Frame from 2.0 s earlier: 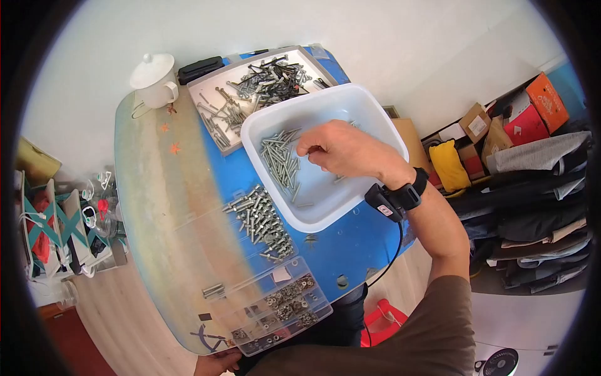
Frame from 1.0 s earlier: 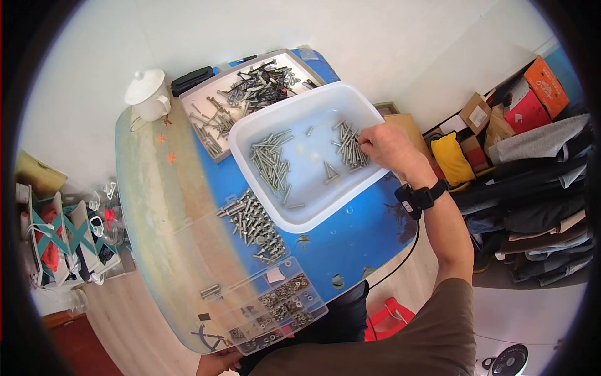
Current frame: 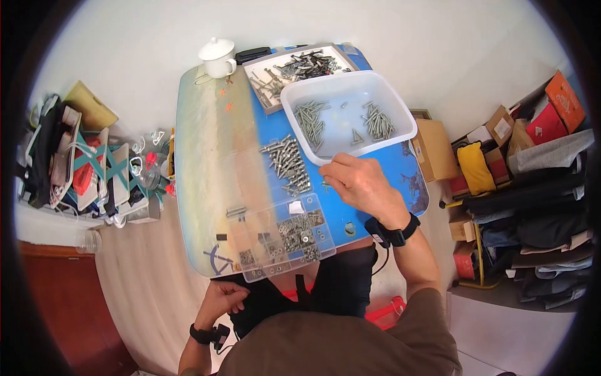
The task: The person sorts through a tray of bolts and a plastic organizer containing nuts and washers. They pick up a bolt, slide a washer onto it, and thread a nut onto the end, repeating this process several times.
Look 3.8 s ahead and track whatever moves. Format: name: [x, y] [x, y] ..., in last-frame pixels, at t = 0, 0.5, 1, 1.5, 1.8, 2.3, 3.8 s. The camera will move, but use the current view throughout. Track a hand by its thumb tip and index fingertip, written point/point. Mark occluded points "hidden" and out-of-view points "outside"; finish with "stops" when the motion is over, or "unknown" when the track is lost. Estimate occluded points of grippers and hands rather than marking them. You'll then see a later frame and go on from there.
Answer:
silver bolt: hidden [291, 193] [289, 189] [260, 283] [267, 281] [284, 292] [286, 278]
left hand: [246, 293]/[247, 294] [245, 296]/[247, 295] [245, 295]/[248, 294] [230, 288]/[239, 279] [259, 285]/[275, 278] [278, 291]/[288, 294] [281, 279]/[278, 279]
right hand: [331, 180]/[326, 174] [301, 196]/[298, 188] [297, 197]/[298, 195] [272, 271]/[265, 270] [275, 294]/[269, 290] [288, 284]/[286, 280] [292, 283]/[290, 272]

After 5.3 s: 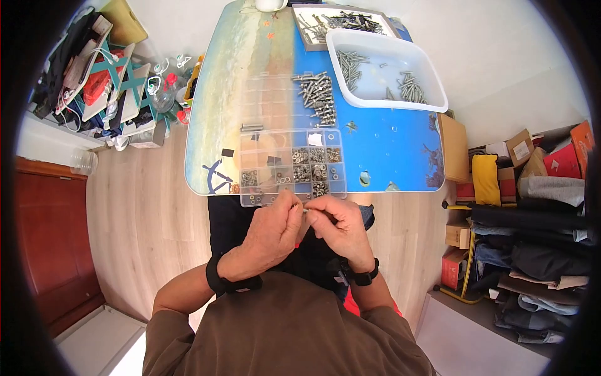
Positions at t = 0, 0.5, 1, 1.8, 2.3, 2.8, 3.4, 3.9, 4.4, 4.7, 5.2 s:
silver bolt: [304, 210] [308, 210] [312, 213] [323, 202] [327, 204] [329, 200] [334, 189] [338, 182] [339, 179] [337, 177] [337, 174]
small silver nut: hidden [311, 210] [315, 215] [327, 203] [330, 206] [333, 201] [338, 192] [341, 185] [344, 182] hidden hidden
left hand: [300, 208]/[296, 210] [302, 207]/[298, 208] [305, 210]/[302, 209] [318, 200]/[314, 196] [321, 200]/[315, 197] [322, 197]/[318, 193] [325, 185]/[323, 184] [331, 179]/[327, 175] [332, 174]/[329, 172] stops
right hand: [307, 219]/[308, 209] [312, 214]/[310, 207] [310, 218]/[310, 204] [323, 207]/[325, 198] [323, 209]/[323, 202] [330, 201]/[328, 196] [331, 192]/[332, 189] [337, 184]/[338, 178] [337, 181]/[340, 174] [337, 186]/[336, 179] [341, 177]/[339, 173]

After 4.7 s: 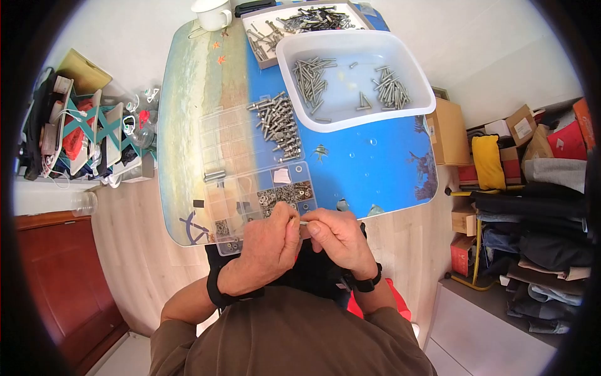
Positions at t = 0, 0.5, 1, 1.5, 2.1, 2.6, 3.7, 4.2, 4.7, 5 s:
silver bolt: [303, 223] [303, 220] [301, 217] [303, 218] [305, 220] [303, 218] [294, 213] [292, 224] [287, 250] [272, 246]
left hand: [296, 221]/[293, 220] [295, 218]/[294, 217] [294, 214]/[292, 213] [294, 214]/[292, 214] [295, 215]/[293, 215] [294, 213]/[291, 213] [281, 209]/[280, 209] [282, 222]/[279, 222] [278, 252]/[283, 254] [259, 244]/[267, 246]
right hand: [304, 232]/[304, 223] [307, 224]/[305, 216] [301, 224]/[303, 208] [302, 231]/[302, 220] [304, 224]/[307, 214] [304, 223]/[305, 214] [304, 217]/[307, 208] [297, 235]/[297, 212] [279, 251]/[273, 243] [274, 249]/[267, 238]

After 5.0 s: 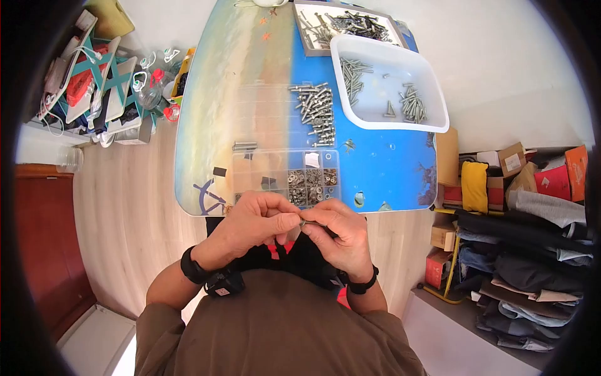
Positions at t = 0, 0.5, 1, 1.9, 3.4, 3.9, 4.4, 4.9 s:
silver bolt: [307, 223] [301, 224] [284, 218] [243, 146] [245, 146] [244, 145] stops
left hand: [299, 219]/[301, 222] [287, 219]/[292, 226] [276, 214]/[279, 224] [231, 154]/[234, 149] [229, 148]/[238, 142] stops
right hand: [306, 227]/[304, 215] [292, 229]/[291, 207] [285, 221]/[284, 208] [334, 168]/[338, 154] [346, 168]/[347, 159] [329, 162]/[329, 159] [331, 159]/[331, 156] [340, 164]/[339, 165]

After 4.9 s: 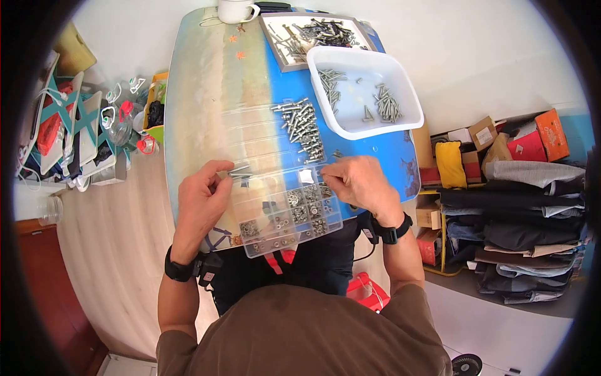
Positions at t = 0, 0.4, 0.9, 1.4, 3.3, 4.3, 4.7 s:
right hand: [334, 177]/[333, 178] [338, 182]/[325, 176] [335, 179]/[323, 175] [339, 183]/[325, 179] [335, 184]/[326, 179] [333, 193]/[332, 190] [328, 210]/[323, 204]

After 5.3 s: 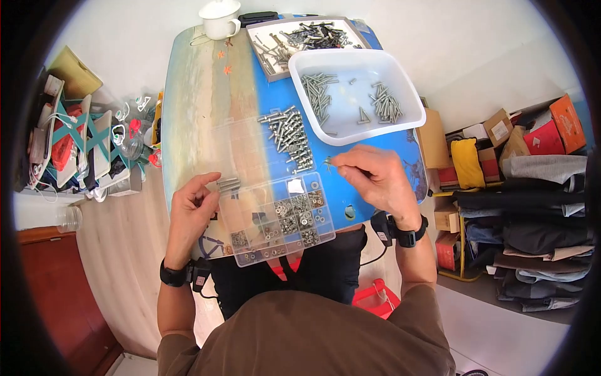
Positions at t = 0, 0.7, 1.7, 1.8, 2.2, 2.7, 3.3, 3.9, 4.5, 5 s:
silver bolt with nut: hidden hidden hidden hidden [296, 159] [294, 156] [304, 153] [284, 252] [277, 254] [299, 261]
left hand: [215, 194]/[219, 178] [212, 202]/[213, 185] [209, 203]/[213, 189] [209, 202]/[213, 189] [208, 202]/[213, 190] [208, 202]/[212, 190] [206, 200]/[211, 191] [284, 266]/[285, 250] [283, 260]/[289, 261] [293, 271]/[297, 261]
right hand: [339, 171]/[334, 165] [319, 164]/[307, 155] [320, 167]/[304, 155] [319, 167]/[304, 154] [319, 168]/[306, 156] [312, 164]/[304, 151] [309, 162]/[302, 147] [293, 246]/[287, 242] [286, 264]/[281, 254] [299, 262]/[299, 256]

